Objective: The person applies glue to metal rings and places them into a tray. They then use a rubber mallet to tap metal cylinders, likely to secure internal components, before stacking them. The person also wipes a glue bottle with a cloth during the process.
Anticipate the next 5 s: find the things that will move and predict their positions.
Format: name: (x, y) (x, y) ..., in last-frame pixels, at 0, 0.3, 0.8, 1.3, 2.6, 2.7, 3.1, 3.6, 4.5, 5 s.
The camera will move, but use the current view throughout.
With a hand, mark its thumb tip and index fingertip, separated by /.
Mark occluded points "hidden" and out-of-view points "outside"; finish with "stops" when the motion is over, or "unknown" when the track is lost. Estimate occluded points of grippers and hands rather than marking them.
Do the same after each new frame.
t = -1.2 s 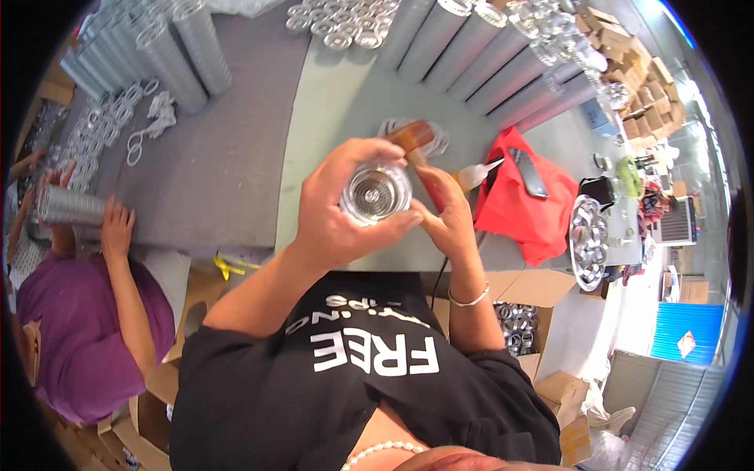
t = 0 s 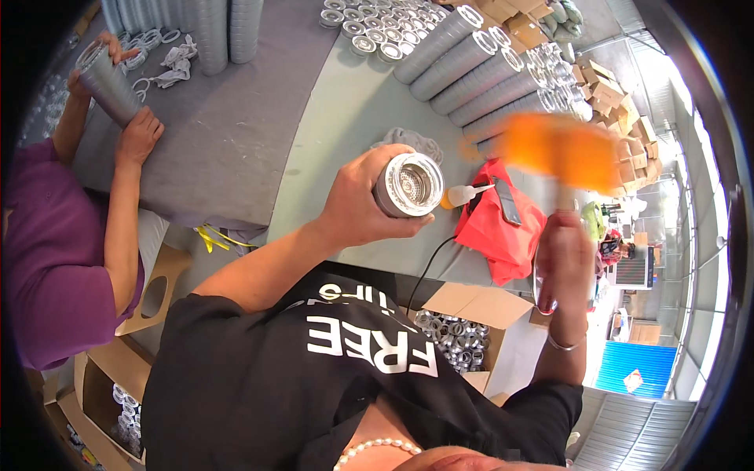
ribbed silver metal cylinder: (406, 186) (405, 181) (397, 194) (363, 153) (414, 32) stops
orange mallet with red handle: (563, 188) (534, 232) (452, 219) (429, 220) (424, 217) (424, 218) (322, 169) (167, 165) stops
left hand: (424, 218)/(411, 154) (420, 210)/(407, 149) (384, 225)/(376, 175) (341, 196)/(341, 167) (373, 93)/(366, 77) (351, 106)/(350, 99) (250, 186)/(246, 187) (282, 224)/(293, 212) (337, 215)/(354, 184) (341, 213)/(352, 194)
right hand: (585, 228)/(565, 226) (543, 274)/(531, 270) (450, 234)/(440, 248) (420, 244)/(410, 258) (421, 244)/(411, 255) (421, 243)/(411, 254) (330, 203)/(333, 196) (241, 164)/(237, 164) (528, 292)/(518, 285) (539, 297)/(533, 288)

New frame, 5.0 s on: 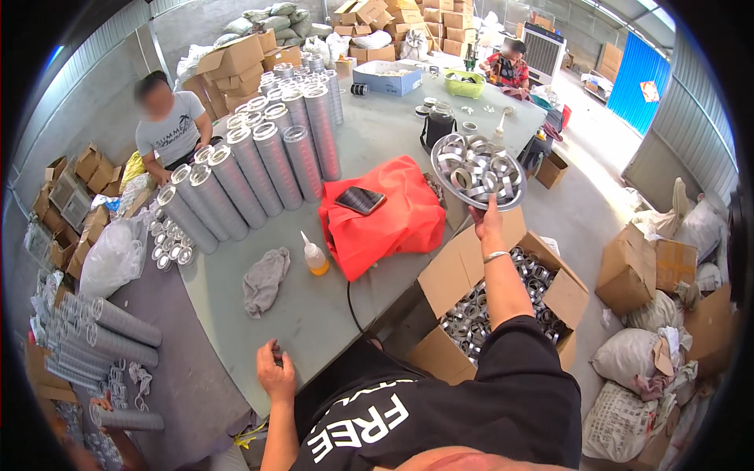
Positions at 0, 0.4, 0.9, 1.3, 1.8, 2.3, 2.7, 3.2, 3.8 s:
round steel tray of metal rings: (477, 171) (491, 210) (325, 352) (277, 343) (280, 339) (280, 339) (280, 339) (280, 339) (277, 345)
left hand: (285, 356)/(275, 341) (286, 352)/(277, 341) (211, 361)/(218, 342) (214, 366)/(200, 351) (460, 434)/(496, 399) (471, 463)/(502, 429) (399, 452)/(419, 399) (180, 368)/(186, 365) (214, 385)/(220, 382)
right hand: (494, 193)/(483, 194) (530, 243)/(517, 244) (400, 344)/(384, 353) (329, 324)/(323, 344) (365, 336)/(361, 361) (354, 387)/(360, 383) (356, 393)/(357, 386) (339, 387)/(342, 383) (347, 387)/(353, 383)

